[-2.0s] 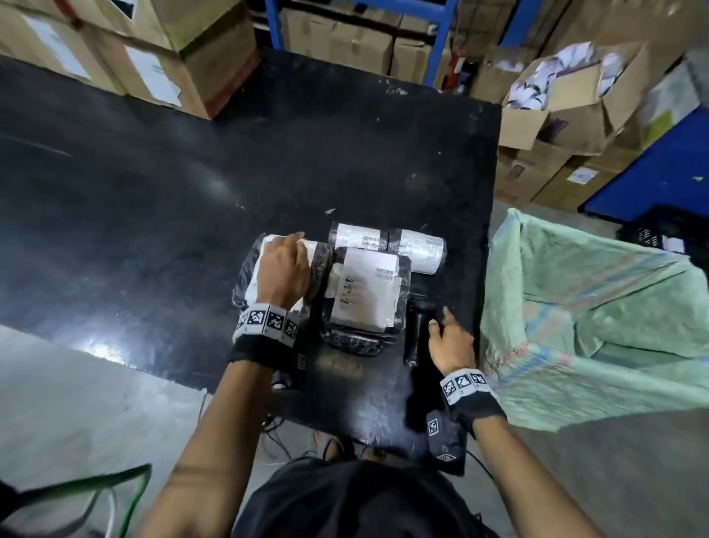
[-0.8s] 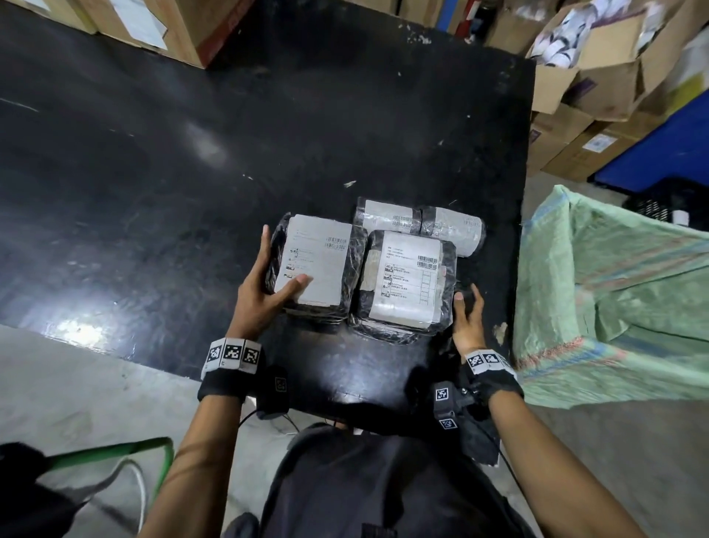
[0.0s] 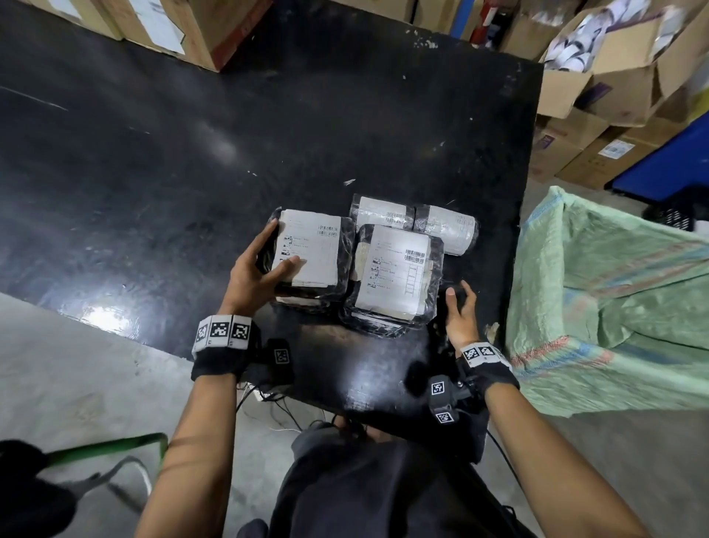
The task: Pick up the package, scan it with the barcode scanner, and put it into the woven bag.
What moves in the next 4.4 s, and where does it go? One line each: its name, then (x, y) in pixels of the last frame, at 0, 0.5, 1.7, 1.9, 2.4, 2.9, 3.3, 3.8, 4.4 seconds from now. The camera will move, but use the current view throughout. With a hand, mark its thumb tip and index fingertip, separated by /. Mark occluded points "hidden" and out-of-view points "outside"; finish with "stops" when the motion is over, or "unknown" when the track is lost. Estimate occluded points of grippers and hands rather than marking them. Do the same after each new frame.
black wrapped package with white label: (311, 252) (313, 207) (575, 150) (577, 153) (572, 179) (468, 214) (439, 246) (449, 237) (539, 269)
black handheld barcode scanner: (453, 305) (481, 281) outside outside (706, 210) (544, 279) (463, 292) (455, 283) hidden
left hand: (300, 260)/(279, 224) (298, 217)/(262, 175) (540, 177)/(526, 115) (542, 180)/(528, 116) (538, 195)/(514, 131) (442, 233)/(418, 173) (420, 265)/(392, 209) (433, 257)/(405, 199) (513, 283)/(492, 225)
right hand: (449, 288)/(461, 280) (487, 279)/(501, 253) outside outside outside (555, 282)/(577, 252) (471, 293)/(487, 275) (464, 292)/(475, 282) (580, 302)/(594, 266)

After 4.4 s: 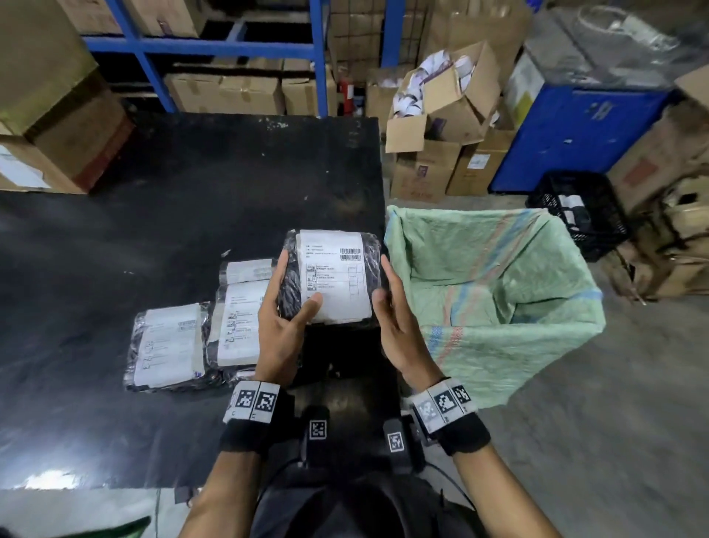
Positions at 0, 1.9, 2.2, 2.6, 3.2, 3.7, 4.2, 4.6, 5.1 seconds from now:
black wrapped package with white label: (331, 276) (422, 292) (420, 300) (421, 293) (430, 300) stops
black wrapped package with white label: (238, 326) (238, 326) (238, 326) (238, 326) (238, 326) (238, 326) (238, 326) (257, 318) (260, 316)
left hand: (322, 295)/(291, 253) (398, 286)/(396, 245) (404, 277)/(395, 248) (403, 284)/(392, 245) (375, 254)/(377, 264) (226, 301)/(230, 292) (226, 327)/(213, 301) (246, 328)/(220, 294) (245, 323)/(223, 292)
right hand: (378, 293)/(384, 260) (439, 285)/(444, 280) (429, 294)/(441, 290) (440, 279)/(443, 278) (432, 229)/(430, 252) (335, 303)/(329, 299) (318, 328)/(342, 305) (312, 329)/(340, 305) (315, 329)/(335, 305)

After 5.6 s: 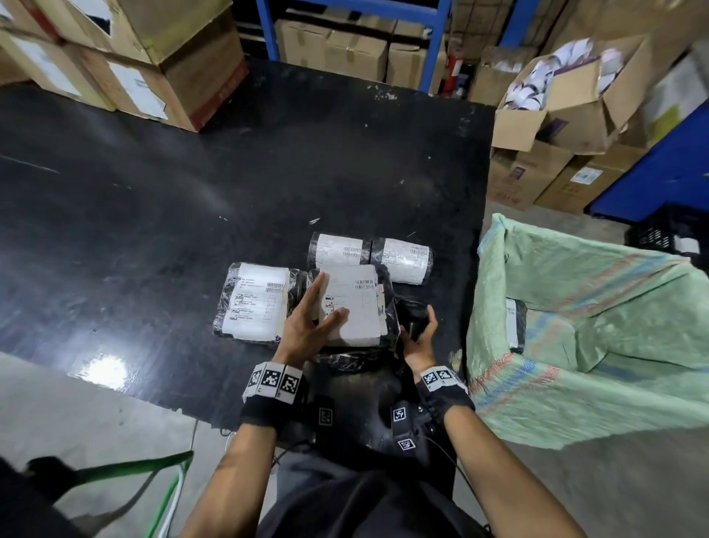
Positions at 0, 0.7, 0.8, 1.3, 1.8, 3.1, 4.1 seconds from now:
black wrapped package with white label: (354, 305) (358, 293) (365, 279) (424, 247) (430, 247) (349, 271) (412, 314)
black handheld barcode scanner: (411, 319) (440, 311) (457, 303) (509, 271) (496, 264) (434, 332) hidden
left hand: (347, 309)/(324, 272) (350, 301)/(325, 268) (355, 289)/(332, 254) (413, 256)/(384, 213) (424, 253)/(397, 209) (339, 279)/(311, 242) (405, 319)/(379, 276)
right hand: (401, 328)/(427, 309) (441, 315)/(471, 286) (455, 309)/(488, 277) (534, 284)/(579, 232) (512, 277)/(556, 222) (434, 334)/(453, 312) (466, 337)/(470, 308)

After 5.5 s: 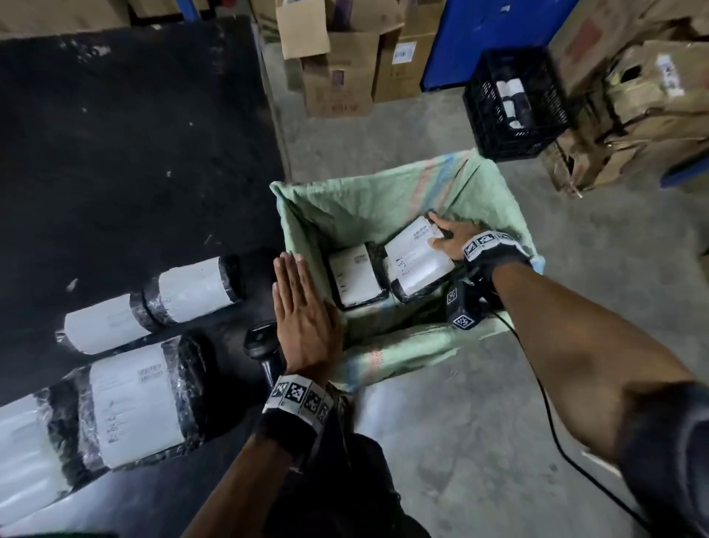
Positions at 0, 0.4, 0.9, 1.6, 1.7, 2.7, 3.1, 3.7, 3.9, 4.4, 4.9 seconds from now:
black wrapped package with white label: (419, 256) (419, 261) (408, 259) (405, 260) (409, 267) stops
left hand: (323, 303)/(296, 261) (318, 302)/(293, 261) (320, 302)/(294, 264) (321, 304)/(295, 261) (320, 302)/(294, 259) (49, 443)/(82, 429) (5, 512)/outside outside (2, 491)/outside outside outside
right hand: (429, 240)/(431, 209) (430, 254)/(433, 223) (420, 258)/(418, 232) (420, 249)/(424, 258) (416, 243)/(419, 245) (202, 372)/(200, 344) (236, 381)/(260, 333) (247, 365)/(270, 333) (249, 369)/(265, 339) (251, 365)/(262, 334) (258, 362)/(270, 333)

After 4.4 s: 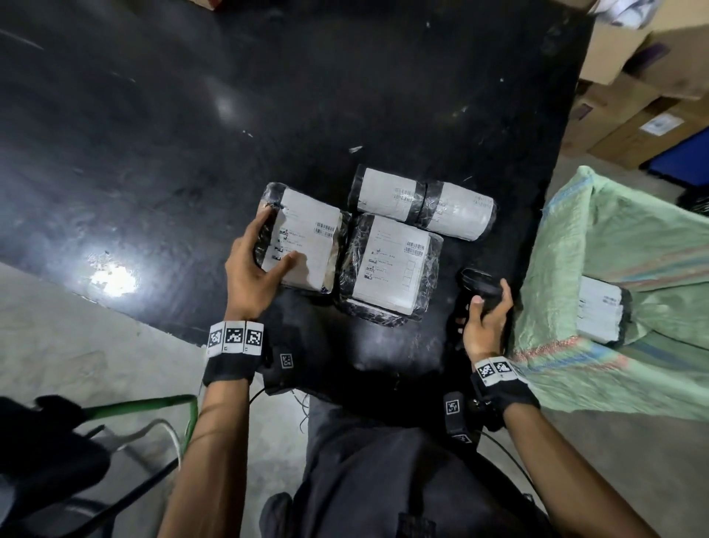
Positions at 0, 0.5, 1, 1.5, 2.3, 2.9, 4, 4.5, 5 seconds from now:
black wrapped package with white label: (302, 237) (292, 254) (305, 233) (465, 177) (564, 213) (556, 222) (440, 218) (451, 216) (517, 264)
black handheld barcode scanner: (479, 293) (478, 292) (494, 276) (610, 243) (671, 251) (666, 264) (487, 286) (487, 288) hidden
left hand: (297, 256)/(268, 210) (283, 268)/(260, 232) (294, 251)/(258, 208) (459, 190)/(430, 125) (552, 227)/(537, 162) (543, 237)/(522, 172) (433, 234)/(397, 187) (448, 229)/(410, 181) (509, 273)/(484, 219)
right hand: (478, 296)/(501, 278) (481, 297)/(502, 281) (507, 287)/(526, 262) (648, 258)/(704, 215) outside outside (494, 284)/(512, 264) (490, 294)/(514, 274) (563, 287)/(587, 252)

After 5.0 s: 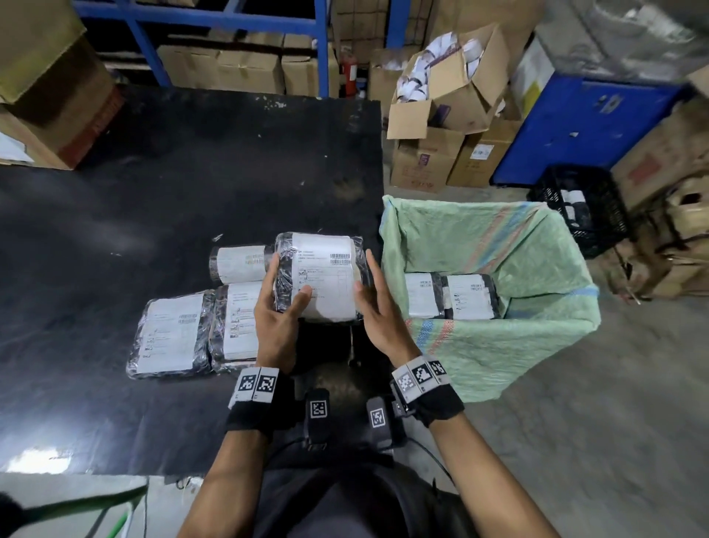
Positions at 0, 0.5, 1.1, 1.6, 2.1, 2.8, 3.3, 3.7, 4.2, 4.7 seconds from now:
black wrapped package with white label: (320, 277) (402, 251) (460, 257) (431, 275) (417, 277) (423, 285) stops
left hand: (311, 286)/(281, 253) (384, 269)/(361, 230) (415, 274)/(400, 246) (402, 283)/(392, 248) (408, 277)/(396, 248) (406, 276)/(391, 246) (340, 273)/(332, 257) (243, 325)/(225, 300) (236, 328)/(214, 302) (239, 325)/(216, 302)
right hand: (357, 282)/(368, 251) (424, 259)/(440, 226) (472, 251)/(471, 223) (443, 269)/(445, 249) (430, 279)/(437, 259) (433, 257)/(436, 253) (381, 248)/(381, 233) (333, 307)/(345, 287) (335, 319)/(356, 289) (344, 320)/(358, 295)

